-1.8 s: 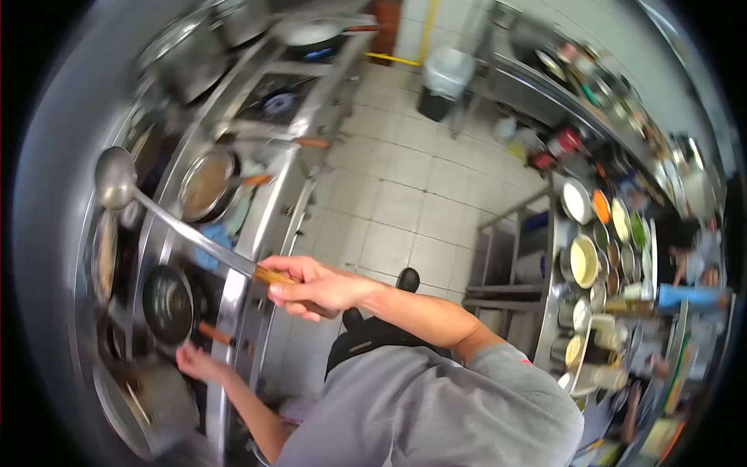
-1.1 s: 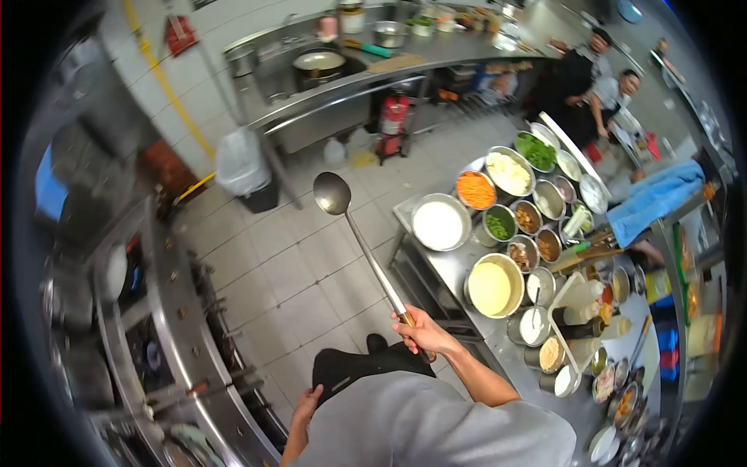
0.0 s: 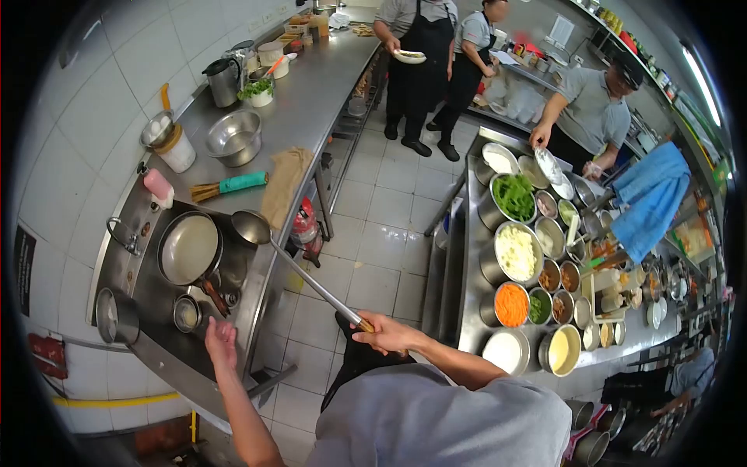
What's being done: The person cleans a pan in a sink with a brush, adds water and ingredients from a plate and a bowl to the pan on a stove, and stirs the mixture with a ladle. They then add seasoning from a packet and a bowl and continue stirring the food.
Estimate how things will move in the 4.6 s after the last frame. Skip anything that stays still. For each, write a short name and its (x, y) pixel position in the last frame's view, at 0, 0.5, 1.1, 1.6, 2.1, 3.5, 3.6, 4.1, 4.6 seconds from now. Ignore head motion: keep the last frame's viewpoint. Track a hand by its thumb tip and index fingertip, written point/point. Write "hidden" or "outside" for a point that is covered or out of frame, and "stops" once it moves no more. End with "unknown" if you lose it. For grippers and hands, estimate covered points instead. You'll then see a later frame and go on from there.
long steel ladle with wooden handle: (303, 276) (247, 243) (181, 216) (216, 185) (249, 164) stops
wok pan with wooden handle: (190, 249) (192, 253) (177, 264) (147, 285) (181, 258) (189, 248) stops
bamboo brush with teal handle: (231, 184) (231, 184) (231, 184) (231, 184) (231, 184) (208, 263) (209, 241) (195, 243) (233, 236)
left hand: (210, 318)/(216, 317) (219, 287)/(219, 295) (182, 313)/(178, 320) (162, 345)/(153, 345) (197, 296)/(196, 298) (193, 296)/(204, 303) (195, 296)/(205, 304) (193, 297)/(203, 304) (186, 299)/(183, 311)
right hand: (355, 337)/(356, 331) (282, 279)/(288, 272) (197, 241)/(202, 230) (240, 192)/(237, 182) (249, 182)/(240, 170) (196, 267)/(192, 258) (198, 249)/(199, 241) (191, 253)/(188, 239) (234, 244)/(229, 225)

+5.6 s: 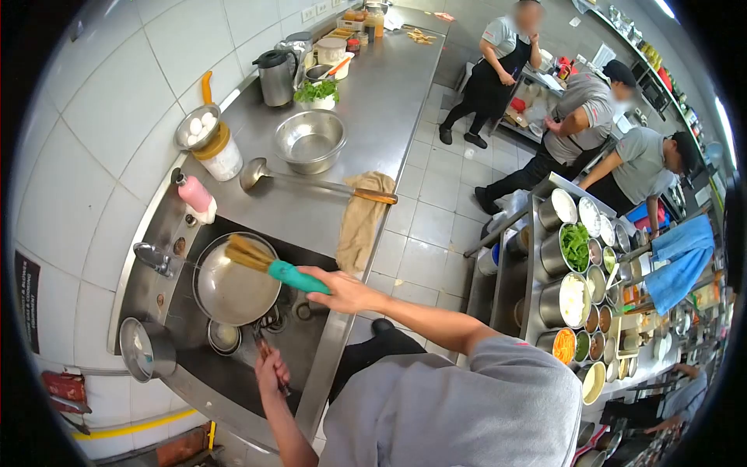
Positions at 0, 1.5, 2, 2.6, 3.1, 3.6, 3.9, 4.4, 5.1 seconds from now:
long steel ladle with wooden handle: (317, 183) (317, 183) (317, 183) (317, 183) (312, 183) (286, 205) (253, 272) (258, 280) (270, 262)
wok pan with wooden handle: (237, 278) (235, 277) (239, 275) (238, 276) (241, 282) (193, 307) (212, 306) (211, 293) (198, 300)
bamboo brush with teal handle: (278, 269) (255, 304) (317, 239) (314, 221) (321, 224) stops
left hand: (276, 353)/(273, 353) (284, 341)/(279, 342) (286, 339)/(281, 340) (287, 338)/(283, 340) (263, 340)/(261, 348) (241, 391)/(233, 392) (262, 375)/(259, 377) (260, 346)/(260, 348) (265, 360)/(262, 359)
right hand: (313, 299)/(303, 270) (276, 309)/(268, 298) (347, 266)/(344, 242) (349, 232)/(349, 210) (360, 199)/(356, 187) (346, 245)/(338, 229) (286, 301)/(282, 302) (286, 317)/(286, 309) (294, 314)/(294, 307)

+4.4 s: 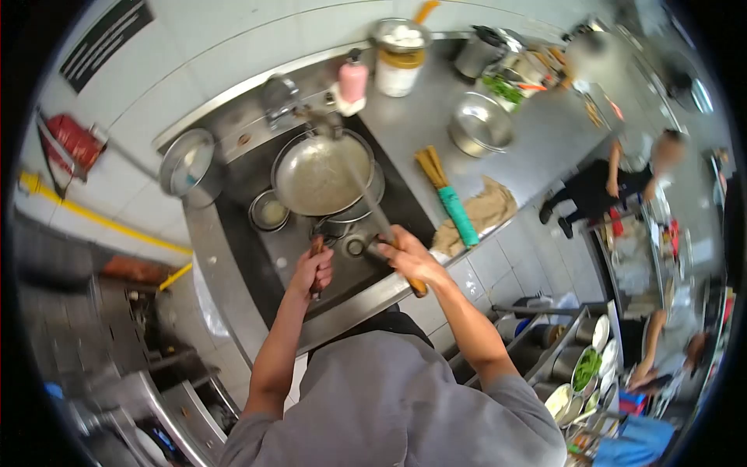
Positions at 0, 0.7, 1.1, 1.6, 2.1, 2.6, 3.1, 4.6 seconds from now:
long steel ladle with wooden handle: (365, 195) (383, 191) (385, 190) (369, 170) (352, 207) (326, 342) (274, 451) outside
wok pan with wooden handle: (323, 172) (302, 167) (315, 184) (281, 202) (237, 301) (231, 450) outside outside
left hand: (328, 251)/(325, 253) (321, 266)/(316, 263) (342, 265)/(334, 265) (325, 305)/(309, 302) (295, 388)/(278, 382) outside outside outside
right hand: (381, 247)/(383, 240) (398, 251)/(399, 244) (411, 233)/(404, 233) (401, 195)/(395, 200) (368, 256)/(371, 245) (359, 376)/(363, 368) (304, 444)/(304, 440) outside

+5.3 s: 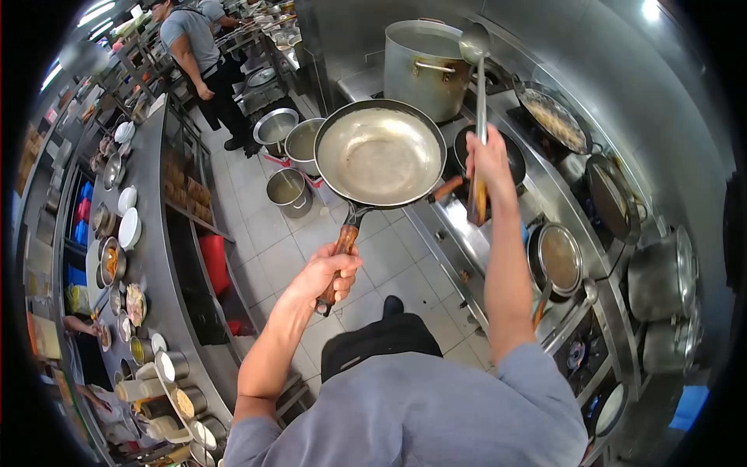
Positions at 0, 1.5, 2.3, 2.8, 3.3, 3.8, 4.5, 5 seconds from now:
long steel ladle with wooden handle: (481, 117) (384, 76) (416, 38) (393, 64) (418, 50) (415, 39) (385, 70) (419, 53)
wok pan with wooden handle: (379, 154) (330, 56) stops
left hand: (359, 260)/(352, 255) (307, 96)/(298, 97) (312, 101)/(306, 100) (310, 98)/(306, 99) (311, 100)/(307, 99) (311, 100)/(308, 100) (304, 94)/(300, 96) (306, 97)/(302, 97)
right hand: (469, 134)/(472, 129) (390, 94)/(394, 91) (424, 31)/(417, 38) (414, 67)/(395, 69) (420, 67)/(431, 61) (421, 31)/(413, 38) (399, 83)/(397, 84) (414, 61)/(422, 63)

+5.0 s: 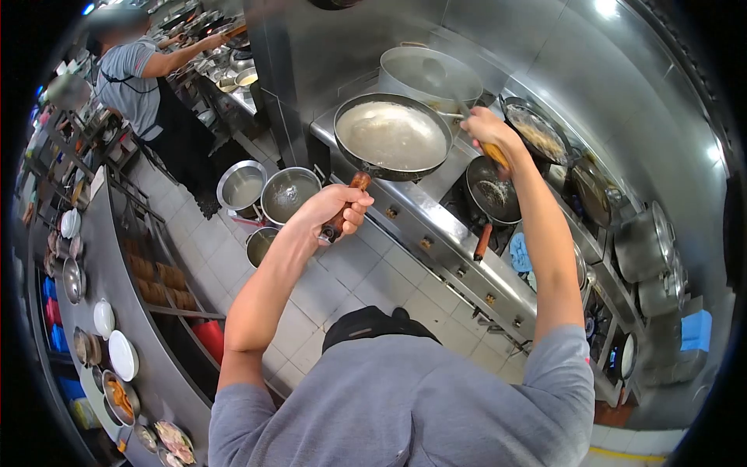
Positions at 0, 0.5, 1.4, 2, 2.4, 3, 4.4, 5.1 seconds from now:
long steel ladle with wooden handle: (466, 113) (464, 101) (589, 360) (616, 441) (554, 451) (532, 458) (540, 424) (423, 434)
wok pan with wooden handle: (392, 137) (385, 138) (600, 333) (647, 393) (642, 362) (637, 341) (620, 362) hidden
left hand: (369, 198)/(360, 197) (364, 198)/(351, 200) (527, 385)/(529, 380) (614, 394)/(614, 393) (603, 381)/(602, 377) (609, 365)/(605, 366) (526, 440)/(513, 429) outside
right hand: (464, 124)/(467, 124) (474, 93)/(467, 99) (577, 397)/(587, 369) (594, 462)/(599, 454) (541, 461)/(540, 461) (528, 462)/(526, 465) (540, 431)/(544, 432) (444, 442)/(447, 438)

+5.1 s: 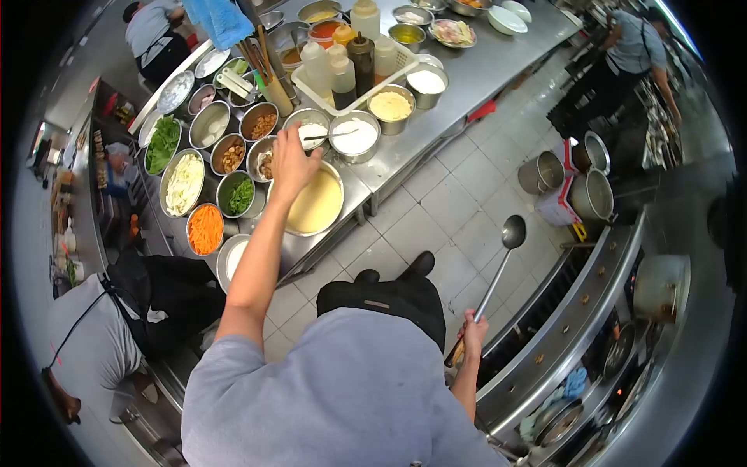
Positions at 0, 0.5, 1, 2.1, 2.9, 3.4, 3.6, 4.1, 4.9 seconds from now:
long steel ladle with wooden handle: (491, 286) (531, 181) (522, 150) (500, 148) (509, 145) (499, 148) (512, 152) (535, 159) (539, 148)
small metal spoon: (313, 138) (360, 113) (337, 124) (393, 90) (374, 100) (454, 72) (449, 67) (435, 70) (413, 70)
left hand: (313, 147)/(300, 128) (357, 109)/(354, 111) (310, 117)/(317, 121) (384, 84)/(382, 87) (343, 94)/(351, 97) (441, 70)/(439, 70) (434, 67)/(433, 66) (428, 66)/(424, 70) (384, 67)/(391, 68)
right hand: (468, 311)/(469, 315) (520, 226)/(522, 227) (515, 200)/(514, 200) (510, 188)/(505, 174) (521, 187)/(514, 172) (516, 184)/(504, 171) (525, 189)/(514, 176) (544, 194)/(535, 183) (552, 185)/(540, 174)

